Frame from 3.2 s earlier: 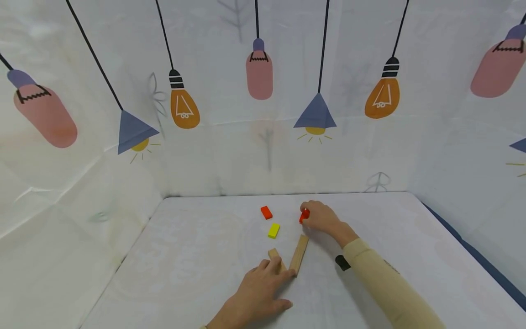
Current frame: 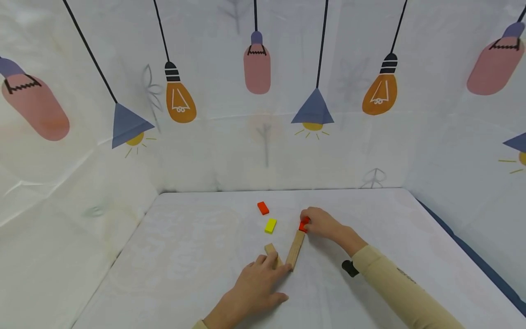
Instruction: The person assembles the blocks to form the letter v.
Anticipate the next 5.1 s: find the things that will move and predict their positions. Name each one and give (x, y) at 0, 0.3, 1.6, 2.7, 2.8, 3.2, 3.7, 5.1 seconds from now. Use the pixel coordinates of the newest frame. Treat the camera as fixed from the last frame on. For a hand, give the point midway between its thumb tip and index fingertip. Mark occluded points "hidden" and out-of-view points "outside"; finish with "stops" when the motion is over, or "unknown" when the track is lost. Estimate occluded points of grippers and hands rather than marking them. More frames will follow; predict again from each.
left hand: (292, 287) (292, 288) (291, 287) (291, 286) (291, 287) (291, 286) (287, 282) (269, 246)

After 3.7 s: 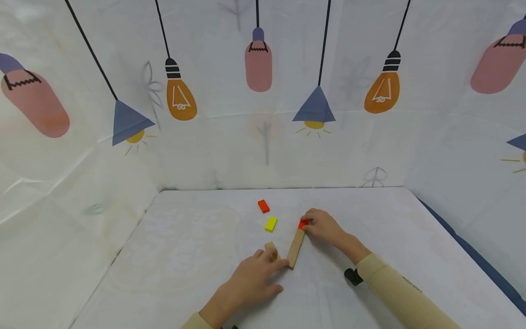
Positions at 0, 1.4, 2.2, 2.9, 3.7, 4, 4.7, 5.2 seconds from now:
left hand: (287, 281) (270, 244) (266, 235) (270, 227) (273, 228) (273, 229) stops

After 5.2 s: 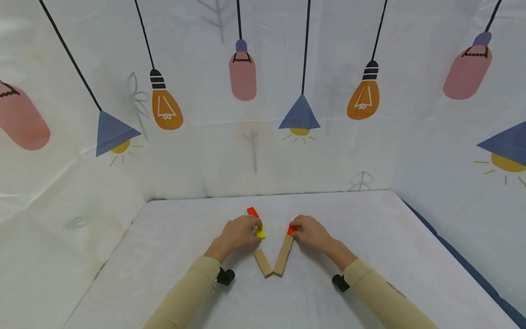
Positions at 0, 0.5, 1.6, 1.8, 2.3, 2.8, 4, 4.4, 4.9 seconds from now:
small yellow block: (260, 233) (260, 233) (251, 233) (251, 235) (253, 239) (252, 240) stops
left hand: (260, 238) (259, 238) (251, 238) (251, 240) (252, 245) stops

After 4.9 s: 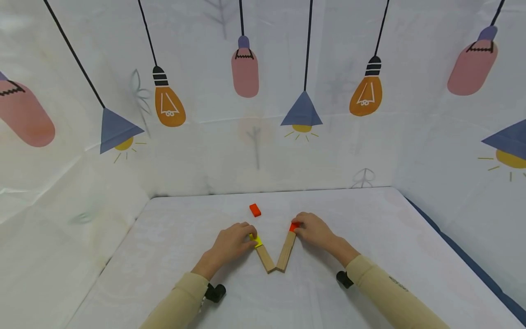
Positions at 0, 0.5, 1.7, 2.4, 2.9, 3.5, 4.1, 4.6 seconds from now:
left hand: (256, 245) (257, 245) (257, 246) (256, 247) (253, 239) (248, 229) (249, 223) (252, 219)

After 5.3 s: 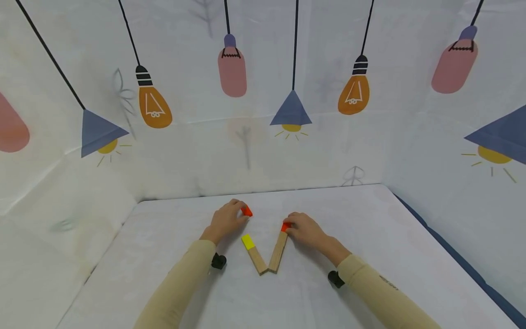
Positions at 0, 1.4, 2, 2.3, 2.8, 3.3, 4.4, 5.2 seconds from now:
small red block: (247, 211) (247, 212) (247, 212) (246, 212) (243, 216) (242, 219) (239, 225) (238, 228)
left hand: (247, 217) (249, 215) (248, 215) (249, 216) (245, 220) (244, 224) (242, 230) (240, 234)

